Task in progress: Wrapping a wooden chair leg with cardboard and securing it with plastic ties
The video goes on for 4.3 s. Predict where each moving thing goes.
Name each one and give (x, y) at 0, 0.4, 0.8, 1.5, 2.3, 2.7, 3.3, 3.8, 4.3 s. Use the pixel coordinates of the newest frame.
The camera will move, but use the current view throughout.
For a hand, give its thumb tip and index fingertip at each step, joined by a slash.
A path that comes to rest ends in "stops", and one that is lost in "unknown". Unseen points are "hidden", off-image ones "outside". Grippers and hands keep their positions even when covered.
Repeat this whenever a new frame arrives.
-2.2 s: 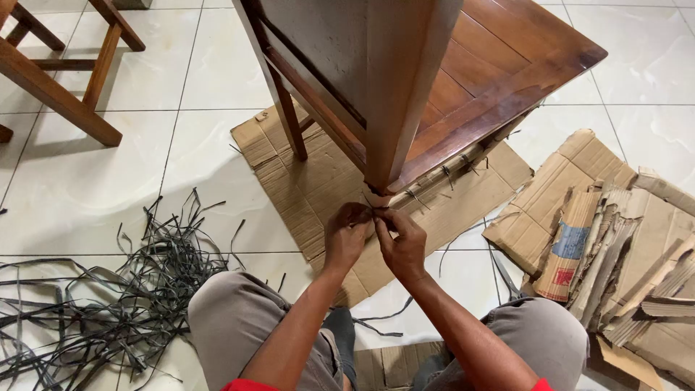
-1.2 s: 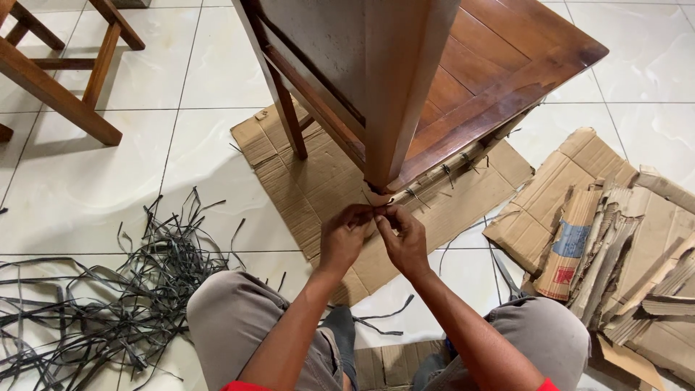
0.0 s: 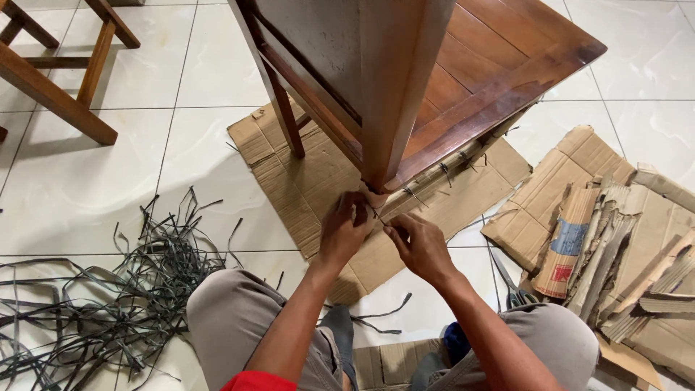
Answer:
bunch of long black plastic strips: (370, 319) (370, 319) (370, 319) (370, 319) (370, 319) (352, 322) (354, 319) (359, 280) (359, 288)
left hand: (370, 204)/(362, 208) (358, 205)/(362, 205) (347, 233)/(348, 224) (341, 255)/(340, 250) (341, 262)/(340, 256) (340, 263)/(341, 257) stops
right hand: (387, 228)/(389, 230) (393, 245)/(397, 244) (397, 283)/(397, 283) (387, 314)/(383, 301) (386, 295)/(380, 291) (373, 328)/(366, 319) (369, 340)/(356, 330) (379, 276)/(380, 271) (376, 292)/(375, 286)

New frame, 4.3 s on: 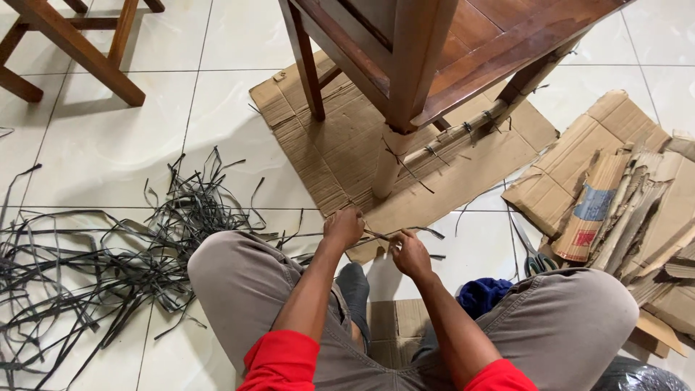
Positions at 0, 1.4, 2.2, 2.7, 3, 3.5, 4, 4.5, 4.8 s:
short black plastic tie: (465, 207) (467, 196) (400, 207) (418, 215) (419, 216) (412, 225) (404, 205) (406, 189) (421, 140)
bunch of long black plastic strips: (379, 236) (401, 250) (393, 255) stops
left hand: (359, 221)/(361, 219) (389, 233)/(390, 230) (395, 221)/(395, 221) (410, 244)/(407, 241) (407, 243)/(407, 237) (409, 219)/(406, 212) (406, 219)/(401, 217) (374, 170)/(371, 174) (376, 142)/(375, 138)
right hand: (392, 249)/(392, 243) (442, 238)/(445, 226) (405, 250)/(396, 241) (415, 222)/(419, 220) (414, 224)/(414, 224) (402, 237)/(412, 243) (398, 230)/(403, 233) (441, 214)/(438, 211) (464, 171)/(464, 168)

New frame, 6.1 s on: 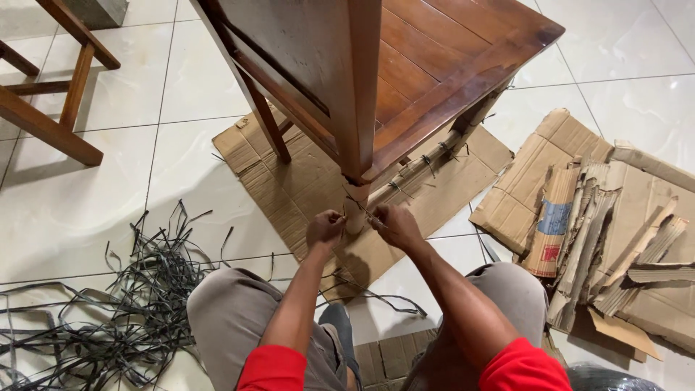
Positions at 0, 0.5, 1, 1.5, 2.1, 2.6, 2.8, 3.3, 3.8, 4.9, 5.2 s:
short black plastic tie: (357, 219) (361, 234) (357, 233) (361, 231) (356, 228) (353, 225) (354, 225) (356, 227) (355, 229) (359, 219) (359, 227)
left hand: (345, 220)/(343, 220) (356, 231)/(357, 235) (359, 230)/(359, 235) (358, 233)/(357, 236) (353, 243)/(355, 237) (346, 223)/(347, 222) (342, 220)/(352, 226) (349, 222)/(351, 224) (354, 228)/(351, 223) (348, 233)/(350, 223) (358, 253)/(360, 236)
right hand: (370, 223)/(373, 224) (367, 234)/(371, 237) (357, 241)/(358, 251) (362, 227)/(364, 224) (359, 229)/(360, 226) (357, 232)/(359, 233) (359, 228)/(357, 230) (363, 227)/(360, 230) (360, 235)/(357, 230) (372, 222)/(373, 220) (367, 231)/(366, 227)

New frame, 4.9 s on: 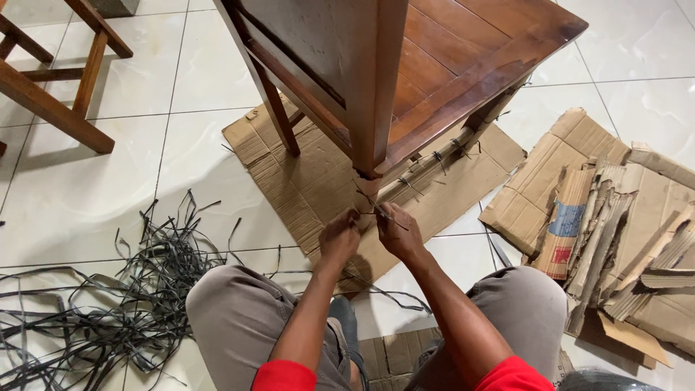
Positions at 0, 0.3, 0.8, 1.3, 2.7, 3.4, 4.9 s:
left hand: (355, 228)/(356, 218) (364, 248)/(367, 231) (354, 226)/(354, 222) (354, 223)/(358, 219) (358, 235)/(357, 226) (355, 222)/(354, 215) (357, 221)/(360, 225)
right hand: (379, 217)/(381, 215) (374, 226)/(373, 222) (380, 221)/(379, 219) (373, 229)/(376, 228) (368, 221)/(365, 216) stops

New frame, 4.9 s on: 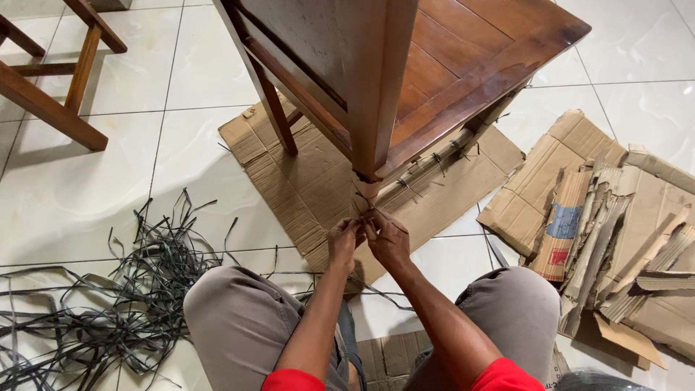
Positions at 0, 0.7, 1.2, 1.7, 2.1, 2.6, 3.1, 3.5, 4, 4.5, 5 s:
left hand: (357, 220)/(360, 224) (354, 222)/(357, 223) (359, 223)/(357, 217) (359, 222)/(356, 221) (359, 224)/(358, 221) (362, 224)/(360, 222) (359, 220)/(357, 220) (351, 217)/(349, 216) (355, 216)/(353, 218) (352, 217)/(351, 215) (339, 229)/(338, 225)
right hand: (367, 223)/(367, 219) (365, 225)/(363, 226) (365, 227)/(366, 225) (366, 225)/(364, 224) (368, 224)/(364, 223) (368, 223)/(363, 222) (369, 220)/(368, 217) (375, 216)/(379, 212) (373, 225)/(376, 225) (378, 227)/(382, 227) (405, 237)/(405, 237)

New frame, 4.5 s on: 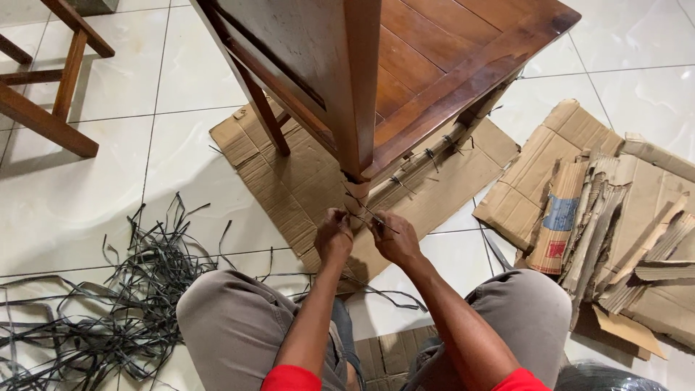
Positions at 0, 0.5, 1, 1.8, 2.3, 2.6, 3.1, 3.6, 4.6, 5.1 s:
bunch of long black plastic strips: (379, 292) (379, 292) (379, 292) (309, 301) (305, 301) (287, 302) (277, 351) (286, 329) (356, 337) (356, 337)
thin black plastic tie: hidden hidden hidden hidden hidden hidden (208, 300) (254, 266) (354, 258) (366, 254)
left hand: (344, 218)/(344, 216) (333, 231)/(332, 226) (343, 250)/(342, 247) (292, 285)/(291, 285) (291, 303)/(293, 301) (251, 293)/(251, 286) (214, 303)/(214, 300) (259, 269)/(259, 266) (356, 260)/(349, 251) (374, 266)/(365, 256)
right hand: (371, 227)/(374, 227) (399, 236)/(399, 237) (383, 262)/(384, 259) (305, 285)/(308, 278) (317, 301)/(315, 293) (312, 314)/(305, 286) (289, 366)/(288, 353) (287, 312)/(288, 305) (362, 248)/(360, 256) (372, 259)/(373, 257)

